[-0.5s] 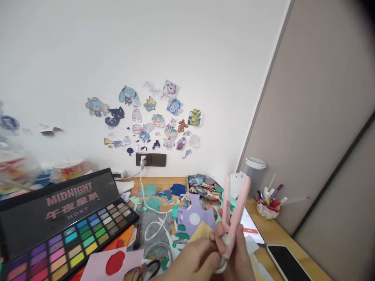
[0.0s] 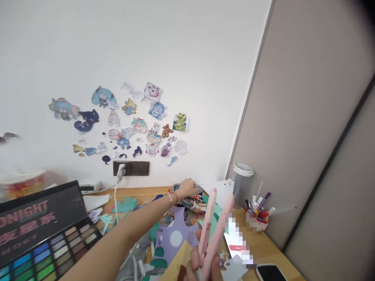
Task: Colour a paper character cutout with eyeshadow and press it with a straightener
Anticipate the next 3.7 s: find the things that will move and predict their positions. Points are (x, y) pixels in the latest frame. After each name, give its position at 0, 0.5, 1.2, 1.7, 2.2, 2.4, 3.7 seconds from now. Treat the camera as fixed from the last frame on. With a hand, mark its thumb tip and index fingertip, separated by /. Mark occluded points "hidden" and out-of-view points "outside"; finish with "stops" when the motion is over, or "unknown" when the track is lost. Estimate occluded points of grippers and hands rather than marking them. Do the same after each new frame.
pink hair straightener: (214, 236) (216, 232) (137, 237) (51, 234) (66, 230) (65, 233) (52, 236)
grey and purple paper character cutout: (196, 190) (200, 176) (61, 193) outside outside outside outside
left hand: (200, 188)/(197, 186) (204, 172)/(202, 171) (54, 188)/(66, 190) outside outside/(11, 191) outside outside

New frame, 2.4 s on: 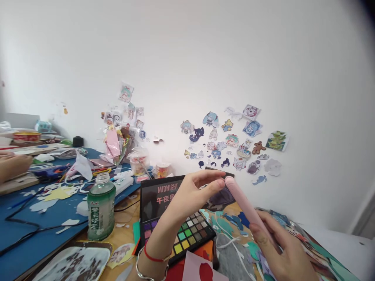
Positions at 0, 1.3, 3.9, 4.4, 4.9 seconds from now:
pink hair straightener: (251, 216) (259, 216) hidden hidden (247, 210)
grey and purple paper character cutout: (218, 195) (220, 191) (217, 192) (217, 193) (229, 182)
left hand: (225, 181)/(227, 175) (206, 167)/(215, 175) (233, 183)/(230, 185) (227, 181)/(219, 183) (228, 179)/(230, 180)
right hand: (249, 221)/(245, 213) (262, 218)/(250, 226) unknown

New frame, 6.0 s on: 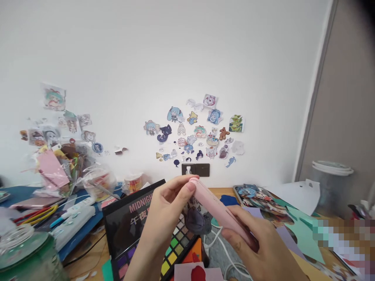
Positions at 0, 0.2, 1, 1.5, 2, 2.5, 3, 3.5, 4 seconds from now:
pink hair straightener: (223, 215) (221, 217) (247, 210) (257, 198) (236, 208) (227, 222) (231, 207) (234, 199) (230, 209)
grey and purple paper character cutout: (196, 212) (195, 219) (206, 193) (197, 188) (196, 198) (184, 205) (194, 188) (194, 194) (188, 198)
left hand: (194, 181)/(198, 178) (191, 184)/(196, 182) (214, 196)/(214, 192) (200, 193)/(199, 189) (198, 196)/(197, 192) (194, 208)/(197, 199) (192, 185)/(186, 170) (196, 193)/(192, 198) (191, 198)/(187, 206)
right hand: (223, 226)/(221, 225) (222, 230)/(223, 232) (247, 210)/(240, 244) (261, 190)/(237, 201) (241, 218)/(241, 230) (240, 239)/(236, 223) (231, 214)/(220, 210) (241, 208)/(239, 221) (237, 220)/(242, 237)

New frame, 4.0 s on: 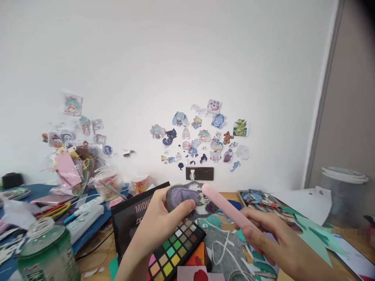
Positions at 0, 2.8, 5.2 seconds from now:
grey and purple paper character cutout: (191, 199) hidden outside

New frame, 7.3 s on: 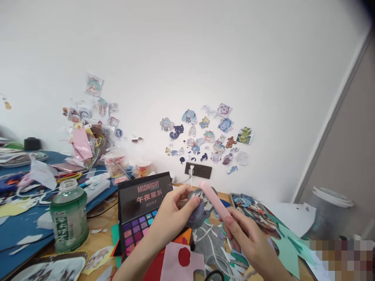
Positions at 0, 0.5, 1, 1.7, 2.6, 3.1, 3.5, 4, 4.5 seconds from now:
pink hair straightener: (220, 209) (208, 212) (212, 206) (221, 209) (214, 218) (214, 219) (211, 218) (212, 227) (218, 224)
grey and purple paper character cutout: (200, 205) (184, 212) (191, 205) (186, 177) (196, 194) (194, 194) (186, 200) (185, 215) (194, 214)
left hand: (201, 196)/(201, 198) (193, 191)/(193, 190) (196, 187)/(196, 180) (176, 174)/(177, 177) (190, 187)/(191, 189) (191, 187)/(191, 188) (201, 194)/(199, 192) (191, 198)/(185, 184) unknown
right hand: (224, 214)/(223, 229) (214, 221)/(212, 227) (218, 218)/(217, 225) (225, 211)/(214, 211) (213, 227)/(207, 234) (206, 225)/(208, 234) (203, 232)/(207, 230) (208, 245)/(216, 247) (215, 236)/(220, 240)

